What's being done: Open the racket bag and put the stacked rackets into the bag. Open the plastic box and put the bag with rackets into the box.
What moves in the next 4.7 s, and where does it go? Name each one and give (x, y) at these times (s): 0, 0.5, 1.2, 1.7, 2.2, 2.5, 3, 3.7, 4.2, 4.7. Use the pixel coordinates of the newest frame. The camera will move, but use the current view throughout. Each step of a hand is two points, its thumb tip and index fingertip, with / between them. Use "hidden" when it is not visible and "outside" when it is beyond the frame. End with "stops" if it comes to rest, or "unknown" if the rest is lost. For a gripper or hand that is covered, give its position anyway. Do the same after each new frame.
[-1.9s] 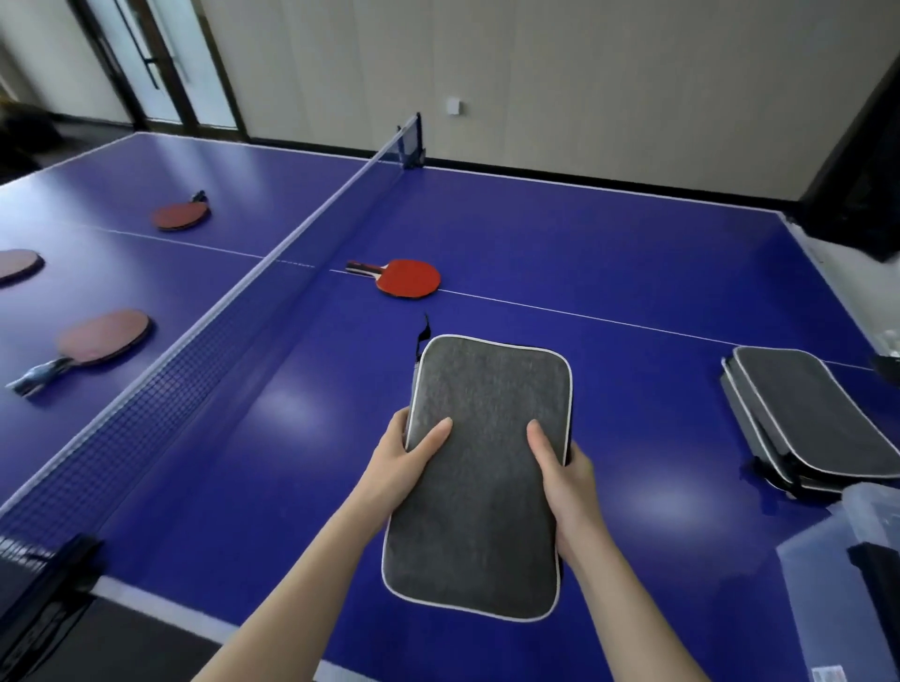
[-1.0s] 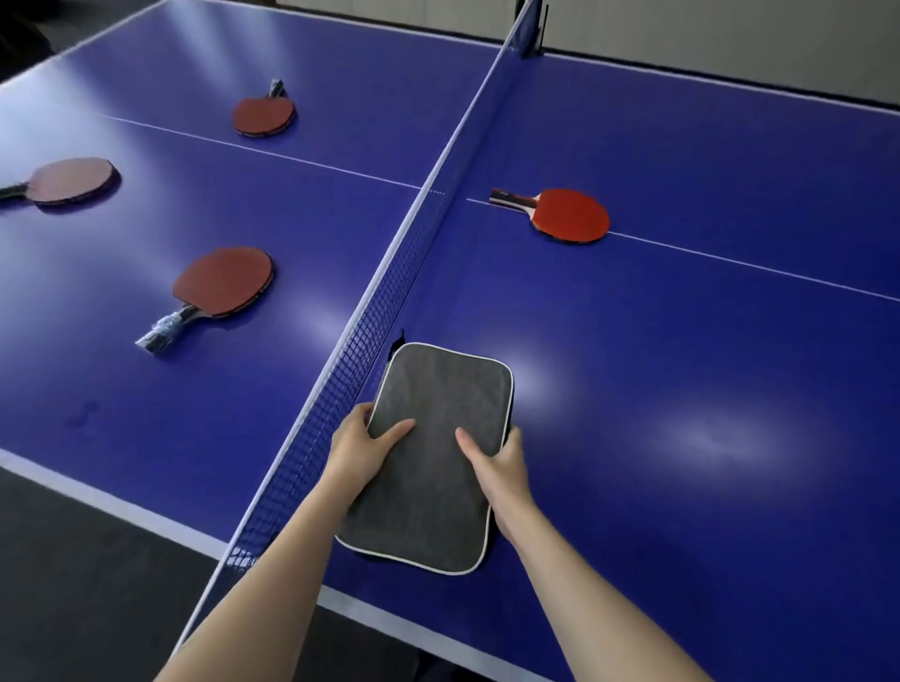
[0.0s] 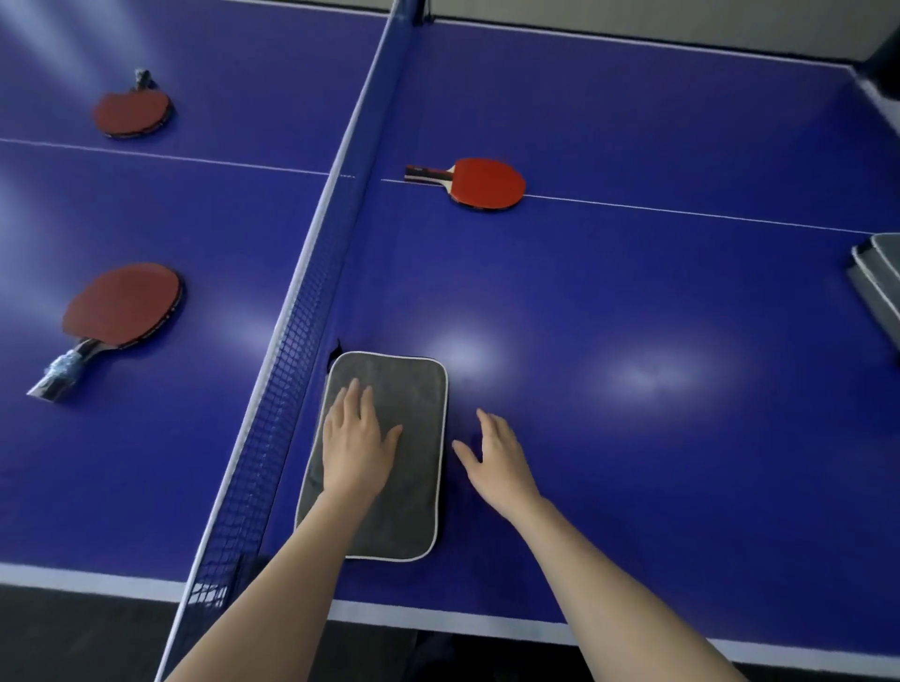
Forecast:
gray racket bag with white piping: (378, 453) (401, 420) stops
left hand: (396, 420)/(362, 381) (572, 451)/(550, 402) outside outside outside outside outside outside outside outside
right hand: (456, 437)/(480, 404) (625, 456)/(642, 421) outside outside outside outside outside outside outside outside

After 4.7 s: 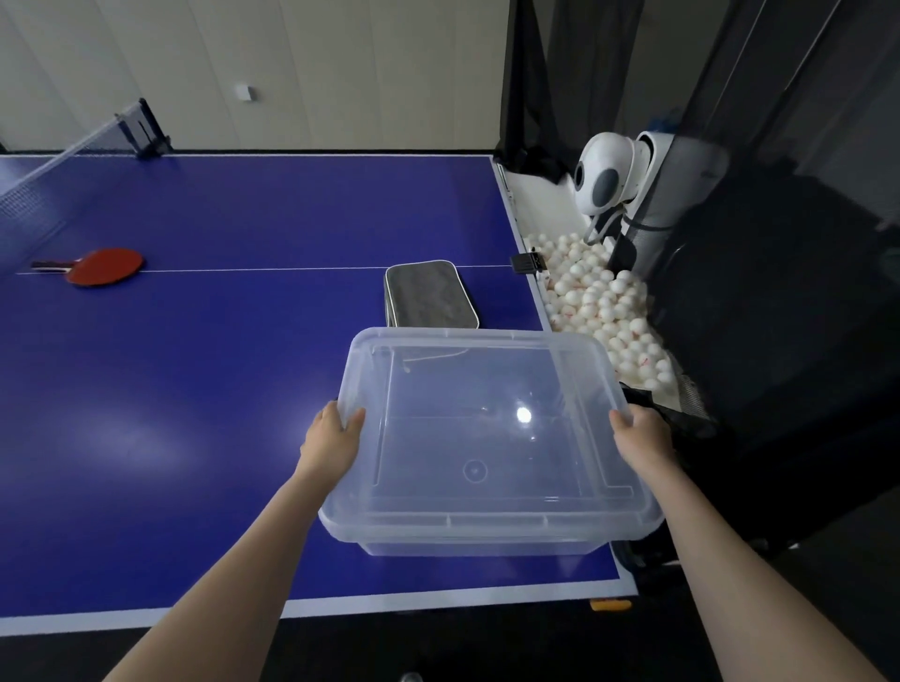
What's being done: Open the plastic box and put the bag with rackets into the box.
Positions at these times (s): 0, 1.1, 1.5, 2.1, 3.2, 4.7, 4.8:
clear plastic box lid: (487, 426) (313, 315) (267, 304) (288, 320) (288, 331) stops
left hand: (358, 408)/(346, 410) (166, 314)/(159, 341) (139, 296)/(140, 306) (188, 313)/(187, 321) (207, 344)/(201, 331) outside outside
right hand: (614, 411)/(617, 423) (431, 290)/(437, 303) (358, 281)/(367, 289) (366, 312)/(363, 316) (326, 340)/(348, 323) outside outside

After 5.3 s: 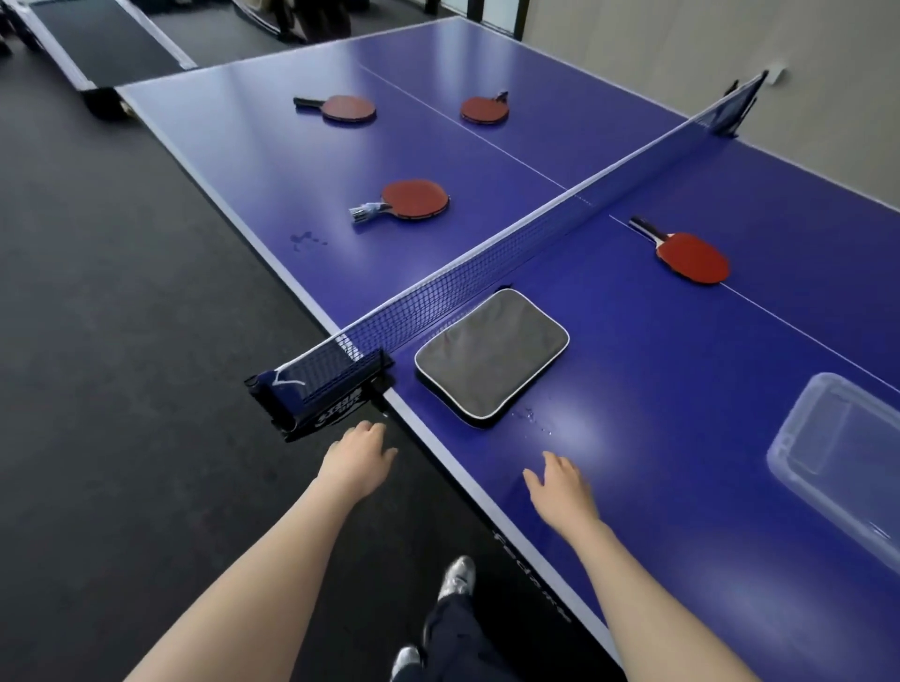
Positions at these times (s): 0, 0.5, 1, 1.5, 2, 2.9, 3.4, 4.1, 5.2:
gray racket bag with white piping: (492, 354) (492, 354) (491, 367) (501, 365) (568, 383) outside outside outside outside
left hand: (395, 445)/(382, 428) (453, 350)/(436, 329) (480, 328)/(456, 325) (494, 321)/(467, 334) (568, 333)/(543, 345) outside outside outside outside
right hand: (528, 467)/(548, 448) (531, 393)/(547, 394) (522, 366)/(533, 383) (535, 351)/(548, 384) (609, 379)/(616, 418) outside outside unknown

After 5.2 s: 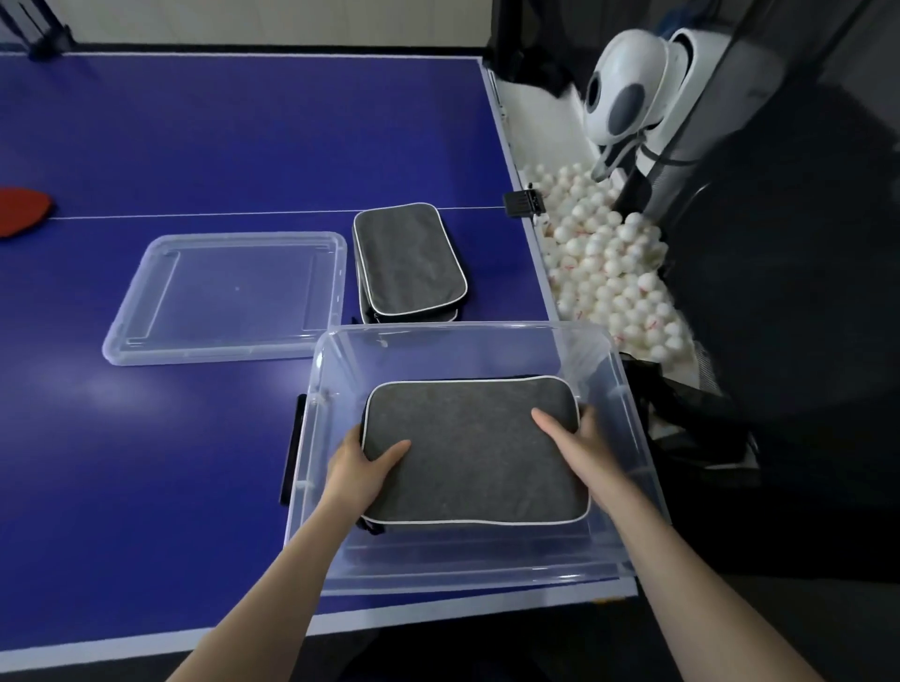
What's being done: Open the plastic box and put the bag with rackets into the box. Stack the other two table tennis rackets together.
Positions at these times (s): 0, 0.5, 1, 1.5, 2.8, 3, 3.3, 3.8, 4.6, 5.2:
gray racket bag with white piping: (474, 450) (471, 469) (467, 470) (467, 470) (436, 475) (436, 475) (436, 475) hidden hidden hidden
left hand: (404, 441)/(378, 429) (420, 466)/(379, 454) (417, 466)/(375, 461) (416, 466)/(372, 449) (136, 469)/(94, 436) outside outside outside outside outside
right hand: (531, 412)/(556, 409) (522, 437)/(550, 445) (503, 452)/(558, 420) (510, 466)/(552, 430) (258, 403)/(277, 346) (122, 492)/(140, 425) (20, 600)/(49, 529) outside outside outside

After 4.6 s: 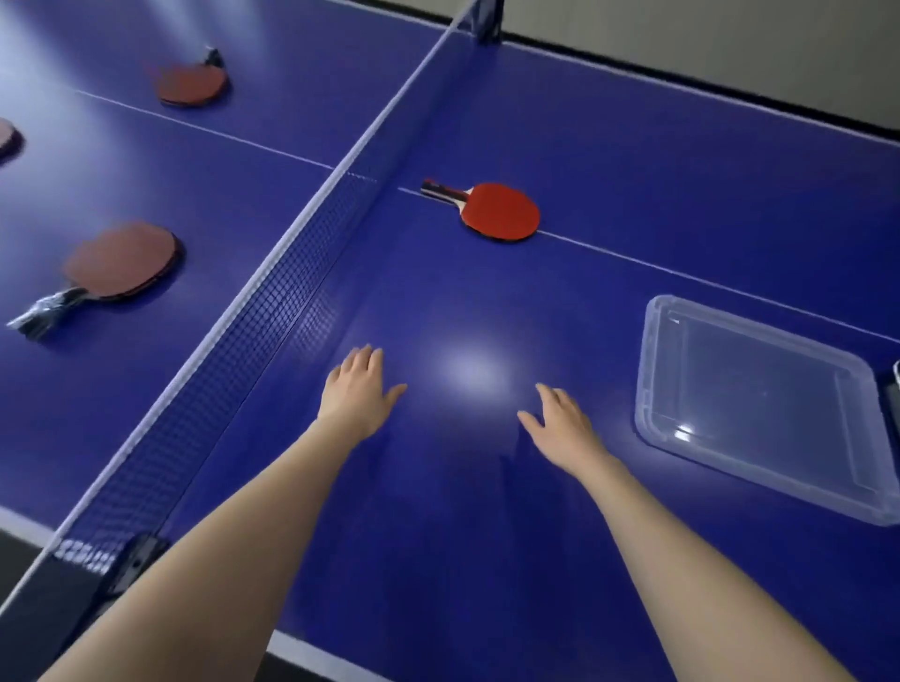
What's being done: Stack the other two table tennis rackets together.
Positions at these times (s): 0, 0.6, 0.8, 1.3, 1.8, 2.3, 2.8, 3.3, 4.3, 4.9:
bright red racket with red and black handle: (495, 210) (495, 210) (495, 210) (494, 226) (514, 268) (515, 263) (498, 280) (444, 332) outside outside
left hand: (402, 381)/(373, 345) (392, 311)/(368, 283) (392, 316)/(371, 291) (392, 318)/(371, 292) (391, 314)/(370, 290) (394, 311)/(369, 283) (388, 357)/(369, 319) (345, 463)/(310, 414) outside outside
right hand: (521, 410)/(541, 382) (453, 244)/(474, 226) (441, 209)/(459, 191) (406, 218)/(422, 214) (475, 305)/(498, 297) (487, 303)/(487, 305) (468, 347)/(472, 350) (434, 439)/(439, 448) outside outside

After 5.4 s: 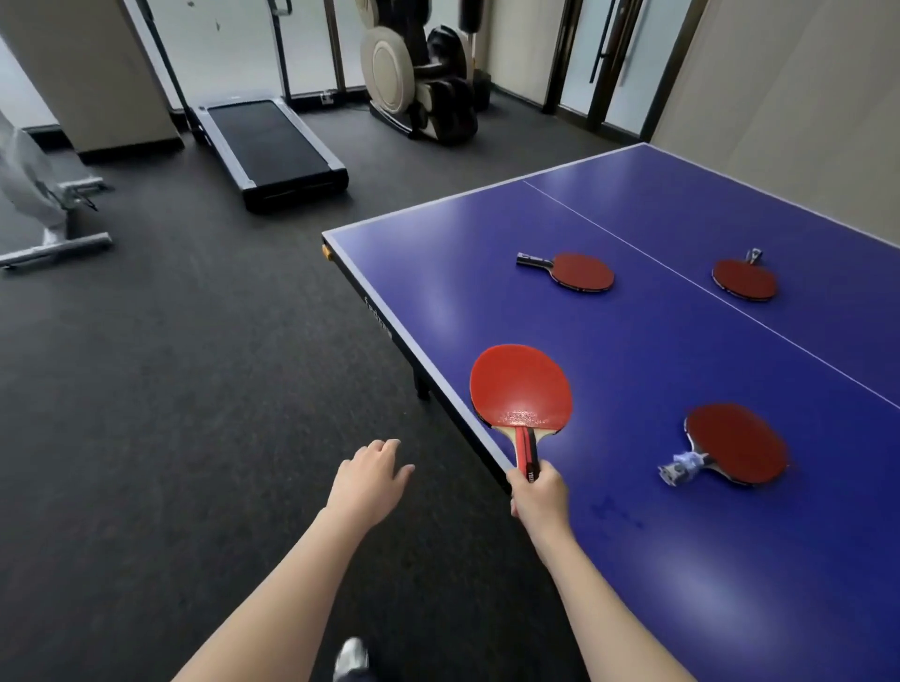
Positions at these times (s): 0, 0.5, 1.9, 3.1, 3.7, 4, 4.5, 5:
bright red racket with red and black handle: (520, 395) (527, 315) (602, 303) (529, 285) (529, 286) (527, 287) (518, 300) (518, 322)
dark red racket with black handle: (578, 271) (578, 271) (574, 270) (524, 291) (525, 291) (523, 290) (521, 310) (520, 332)
left hand: (411, 461)/(396, 436) (431, 330)/(429, 315) (529, 276)/(525, 270) (493, 291)/(497, 320) (507, 300)/(495, 317) (486, 312)/(485, 308) (460, 314)/(463, 310) (454, 324)/(462, 322)
right hand: (513, 471)/(516, 480) (502, 369)/(501, 374) (556, 320)/(551, 321) (499, 293)/(492, 308) (511, 306)/(493, 313) (530, 310)/(526, 319) (524, 304)/(521, 319) (522, 331)/(519, 346)

